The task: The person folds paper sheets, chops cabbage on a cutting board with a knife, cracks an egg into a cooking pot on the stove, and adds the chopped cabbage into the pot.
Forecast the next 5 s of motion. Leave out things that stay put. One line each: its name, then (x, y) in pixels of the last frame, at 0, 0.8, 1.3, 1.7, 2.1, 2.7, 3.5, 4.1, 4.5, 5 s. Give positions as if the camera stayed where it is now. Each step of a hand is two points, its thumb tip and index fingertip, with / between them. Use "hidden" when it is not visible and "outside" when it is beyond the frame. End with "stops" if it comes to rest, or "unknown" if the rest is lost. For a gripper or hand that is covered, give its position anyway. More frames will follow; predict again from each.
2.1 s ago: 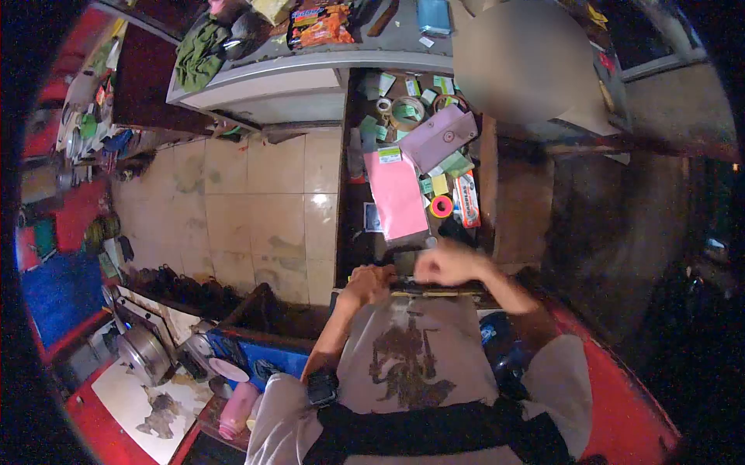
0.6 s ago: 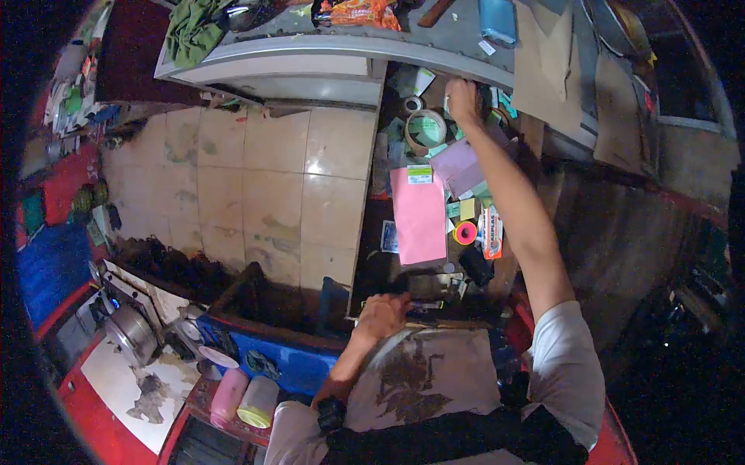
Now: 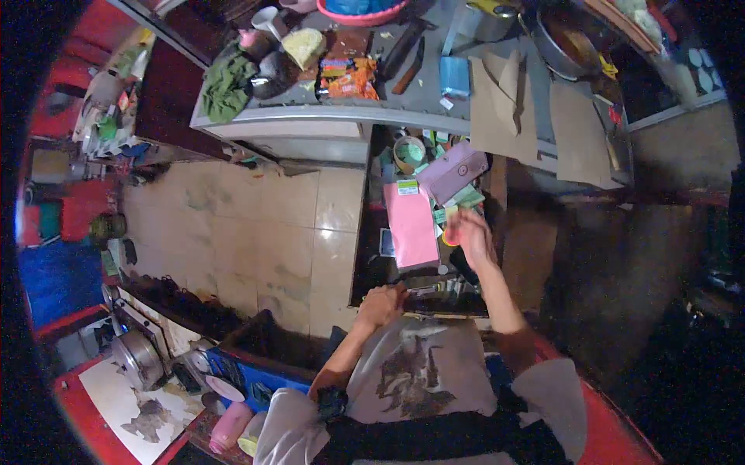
wooden drawer: (428, 221) (428, 235) (416, 176) (373, 135) hidden hidden hidden hidden hidden hidden
slim packet with yellow-green ends: (424, 291) (355, 281) (321, 237) (303, 171) (319, 149) (328, 145) (348, 142) (357, 153) (395, 160) (362, 174)
left hand: (404, 297)/(399, 292) (354, 301)/(359, 299) (319, 249)/(326, 244) (296, 184)/(299, 168) (310, 163)/(317, 150) (329, 171)/(328, 149) (356, 159)/(361, 157) (363, 164)/(366, 161) (399, 175)/(385, 143) (328, 140)/(365, 150)
right hand: (462, 215)/(455, 218) (426, 329)/(435, 325) (436, 214)/(444, 207) (340, 147)/(353, 136) (322, 148)/(330, 122) (321, 155)/(327, 150) (357, 130)/(359, 123) (370, 151)/(362, 141) (396, 156)/(403, 138) (363, 194)/(348, 151)

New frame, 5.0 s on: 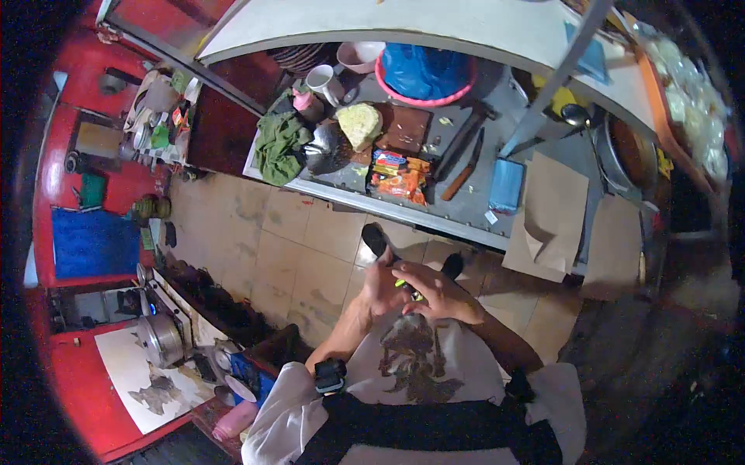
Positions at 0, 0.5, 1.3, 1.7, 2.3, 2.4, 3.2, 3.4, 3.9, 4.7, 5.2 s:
slim packet with yellow-green ends: (407, 288) (467, 203) hidden hidden hidden hidden hidden hidden hidden hidden hidden
metal skimmer with wooden handle: (325, 149) (325, 149) (326, 155) (324, 121) (277, 100) stops
orange instant noodle packet: (399, 177) (399, 177) (399, 177) (399, 177) (397, 171) (406, 175) (452, 170) stops
large cabbage chunk: (359, 124) (359, 124) (359, 124) (359, 124) (359, 124) (359, 124) (369, 127) (371, 138) (366, 128) (369, 131) (369, 137)
left hand: (383, 246)/(414, 260) (337, 188)/(340, 175) (271, 144)/(272, 127) (232, 161)/(244, 140) (244, 135)/(240, 127) (257, 126)/(253, 117) (354, 140)/(355, 125) (359, 150)/(362, 137) (343, 132)/(355, 117) (344, 129)/(359, 115) (363, 118)/(370, 110)
right hand: (405, 308)/(399, 274) (444, 211)/(469, 198) (322, 162)/(326, 167) (306, 95)/(314, 94) (337, 175)/(343, 159) (353, 190)/(361, 174) (394, 163)/(408, 150) (397, 165)/(410, 149) (365, 140)/(367, 113) (474, 198)/(485, 188) (591, 259)/(598, 258)

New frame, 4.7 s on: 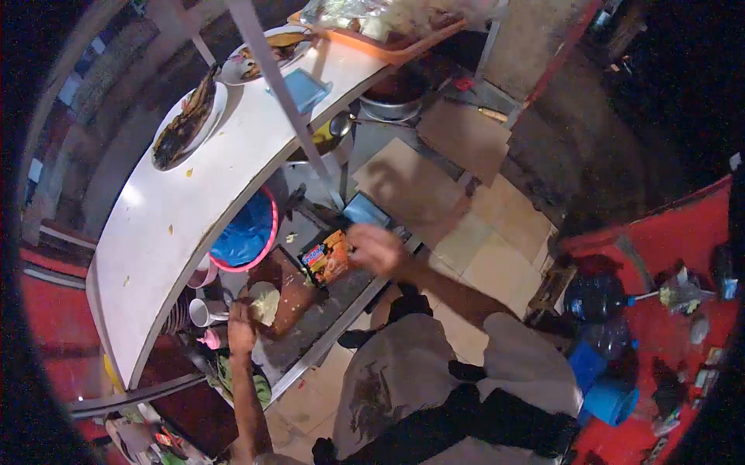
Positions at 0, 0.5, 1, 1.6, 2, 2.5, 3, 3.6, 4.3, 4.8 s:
large cabbage chunk: (263, 303) (268, 307) (271, 311) (268, 320) (264, 324) (262, 323) (261, 324) (269, 325) (266, 321) (273, 317)
kitchen knife with light wooden handle: (480, 110) hidden hidden (346, 280) (289, 327) (272, 324) (259, 295) (251, 303) (257, 291) (260, 293)
small cabbage wedge: hidden hidden hidden hidden hidden hidden hidden (254, 346) (259, 350) (255, 328)
left hand: (251, 322)/(246, 304) (250, 303)/(247, 293) (257, 309)/(255, 305) (272, 335)/(265, 326) (273, 344)/(264, 335) (275, 344)/(265, 334) (267, 338)/(259, 336) (243, 352)/(250, 342) (258, 351)/(258, 348) (259, 327)/(239, 321)
right hand: (358, 257)/(354, 244) (458, 164)/(461, 157) (464, 172)/(465, 162) (369, 293)/(359, 280) (307, 339)/(296, 323) (290, 334)/(276, 323) (283, 318)/(266, 290) (284, 321)/(258, 299) (280, 324)/(276, 302) (290, 321)/(276, 295)

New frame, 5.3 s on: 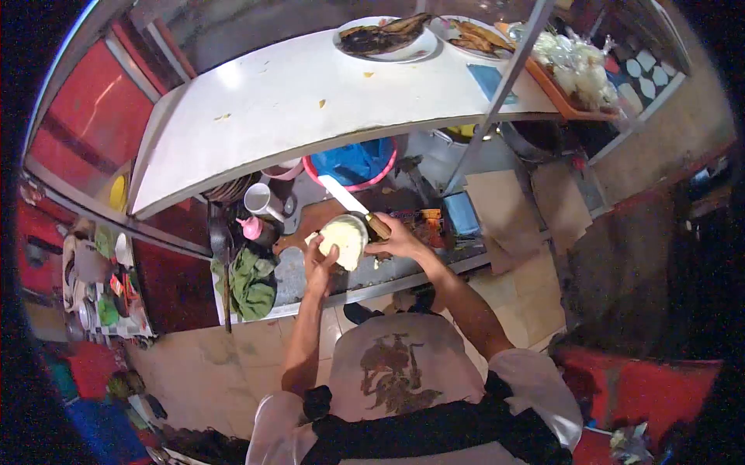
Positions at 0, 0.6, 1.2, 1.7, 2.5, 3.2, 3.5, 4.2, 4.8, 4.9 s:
large cabbage chunk: (343, 241) (347, 242) (346, 249) (334, 260) (314, 291) (316, 288) (320, 297) (321, 281) (300, 269) (294, 274)
bunch of cabbage leaves: hidden hidden hidden hidden hidden hidden hidden (344, 258) (328, 315) (339, 318)
left hand: (339, 248)/(331, 234) (335, 244)/(345, 237) (349, 263)/(331, 231) (318, 260)/(316, 246) (293, 289)/(302, 269) (305, 277)/(308, 269) (315, 284)/(316, 273) (299, 263)/(312, 259) (279, 270)/(299, 257) (275, 275)/(292, 259)
right hand: (365, 250)/(365, 224) (369, 252)/(368, 231) (360, 257)/(364, 231) (348, 259)/(357, 248) (358, 239)/(358, 215) (344, 305)/(328, 260) (348, 308)/(325, 271) (347, 277)/(335, 249) (333, 322)/(325, 310) (335, 327)/(331, 315)

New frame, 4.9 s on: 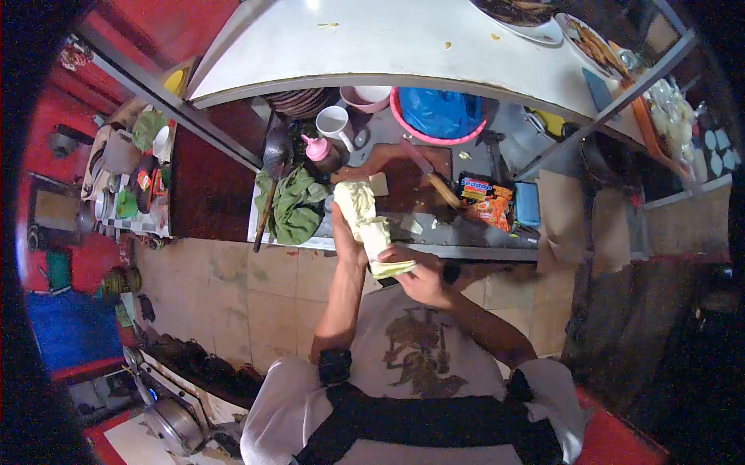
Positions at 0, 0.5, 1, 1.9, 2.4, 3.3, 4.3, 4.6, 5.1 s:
large cabbage chunk: (356, 207) (333, 225) (485, 247) (667, 70) hidden hidden hidden hidden hidden
bunch of cabbage leaves: (391, 267) (406, 174) (403, 188) (403, 188) (403, 188) (354, 202) (374, 204) (381, 204) (395, 204)
left hand: (335, 203)/(359, 191) (307, 222)/(326, 206) (471, 213)/(465, 194) (454, 266)/(448, 257) (385, 216)/(381, 215) (347, 203)/(347, 192) (375, 195)/(375, 193) (383, 198)/(380, 187) (380, 220)/(382, 217)
right hand: (385, 275)/(387, 261) (392, 193)/(397, 183) (481, 274)/(496, 215) (658, 60)/(672, 70) (697, 99)/(691, 89) (443, 201)/(452, 189) (377, 186)/(375, 167) (391, 184)/(392, 178) (412, 189)/(411, 186)

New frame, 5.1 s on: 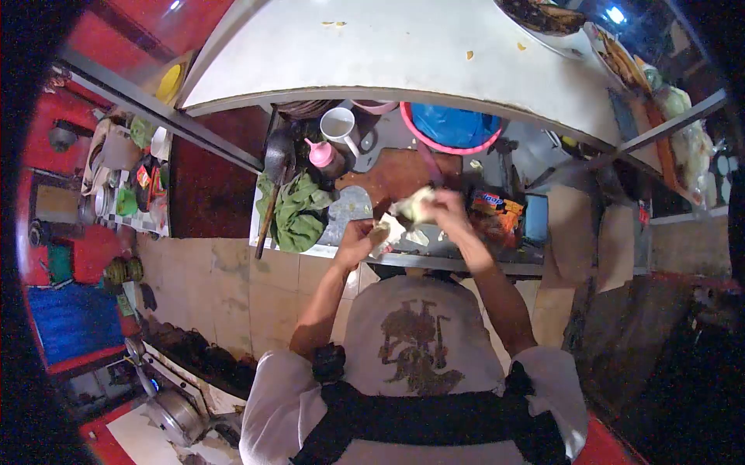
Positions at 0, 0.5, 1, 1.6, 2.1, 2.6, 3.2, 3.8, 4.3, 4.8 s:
bunch of cabbage leaves: (402, 219) (397, 220) (390, 232) (351, 195) (343, 209) (344, 212) (357, 185) stops
loose cabbage leaf pieces: (417, 237) (417, 237) (417, 234) (417, 231) (413, 238) (406, 235) (400, 227) (404, 207) (406, 209) (405, 193)
left hand: (385, 234)/(388, 231) (389, 233)/(389, 219) (381, 234)/(375, 200) (345, 207)/(338, 196) (342, 223)/(330, 214) (338, 222)/(332, 216) (349, 205)/(345, 187) (393, 205)/(395, 202) (391, 199)/(398, 201) (393, 206)/(396, 181)
right hand: (421, 205)/(419, 200) (410, 217)/(412, 207) (399, 238)/(389, 225) (417, 230)/(416, 216) (417, 248)/(416, 229) (405, 252)/(406, 226) (398, 236)/(399, 218) (404, 213)/(408, 188) (414, 216)/(416, 202) (434, 202)/(448, 185)

